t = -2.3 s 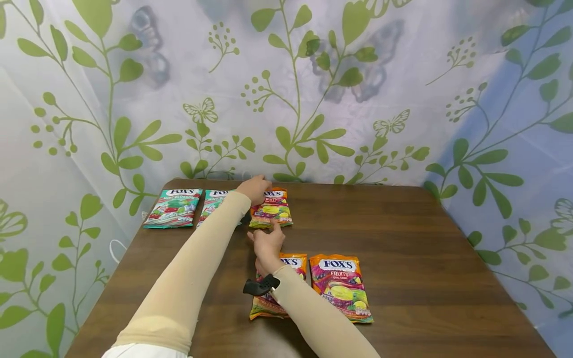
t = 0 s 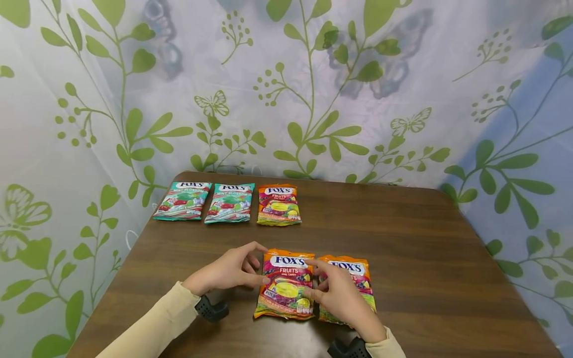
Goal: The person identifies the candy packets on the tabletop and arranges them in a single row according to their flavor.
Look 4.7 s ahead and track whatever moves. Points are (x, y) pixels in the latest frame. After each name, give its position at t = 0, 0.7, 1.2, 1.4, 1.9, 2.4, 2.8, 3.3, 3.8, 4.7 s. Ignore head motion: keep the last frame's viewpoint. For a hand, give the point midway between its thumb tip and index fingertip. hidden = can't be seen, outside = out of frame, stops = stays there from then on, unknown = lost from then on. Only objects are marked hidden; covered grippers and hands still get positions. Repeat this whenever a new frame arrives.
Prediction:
orange Fox's Fruits candy packet: (286, 284) (286, 284) (286, 284) (287, 284) (288, 284) (291, 282) (299, 274) (310, 258) (317, 245) (325, 223)
left hand: (271, 267) (276, 276) (278, 278) (278, 278) (279, 277) (283, 273) (290, 267) (301, 253) (309, 240) (319, 218)
right hand: (306, 279) (304, 285) (305, 286) (305, 286) (306, 285) (310, 283) (319, 274) (330, 259) (338, 246) (345, 224)

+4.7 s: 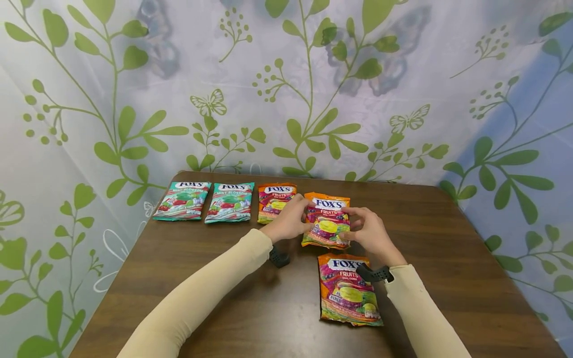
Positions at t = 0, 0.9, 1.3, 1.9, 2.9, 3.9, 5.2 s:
orange Fox's Fruits candy packet: (326, 221) (330, 206) stops
left hand: (320, 216) (324, 202) (322, 202) (319, 205) (320, 207) (320, 210) (329, 264)
right hand: (346, 222) (348, 207) (347, 205) (348, 206) (348, 208) (350, 213) (372, 272)

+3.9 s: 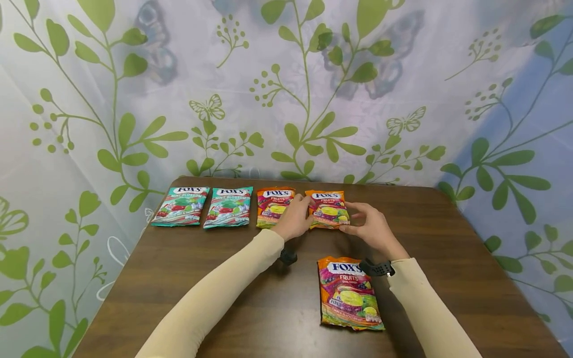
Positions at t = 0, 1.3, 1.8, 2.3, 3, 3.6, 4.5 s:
left hand: (319, 213) (328, 267) (327, 279) (330, 280) (334, 284) (338, 287) (340, 288)
right hand: (348, 215) (371, 274) (371, 282) (369, 284) stops

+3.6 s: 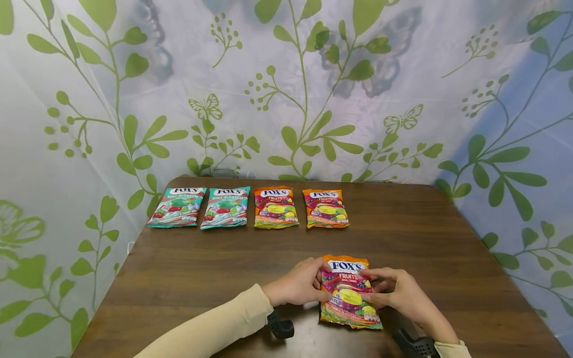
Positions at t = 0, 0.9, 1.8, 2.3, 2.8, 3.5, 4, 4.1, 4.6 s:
orange Fox's Fruits candy packet: (348, 290) (350, 291) (363, 267) (370, 249) (374, 235) (379, 221) (381, 209) stops
left hand: (336, 286) (339, 288) (350, 264) (359, 248) (364, 233) (371, 219) (371, 211) stops
right hand: (367, 286) (369, 286) (381, 263) (386, 247) (392, 234) (396, 220) (397, 209) stops

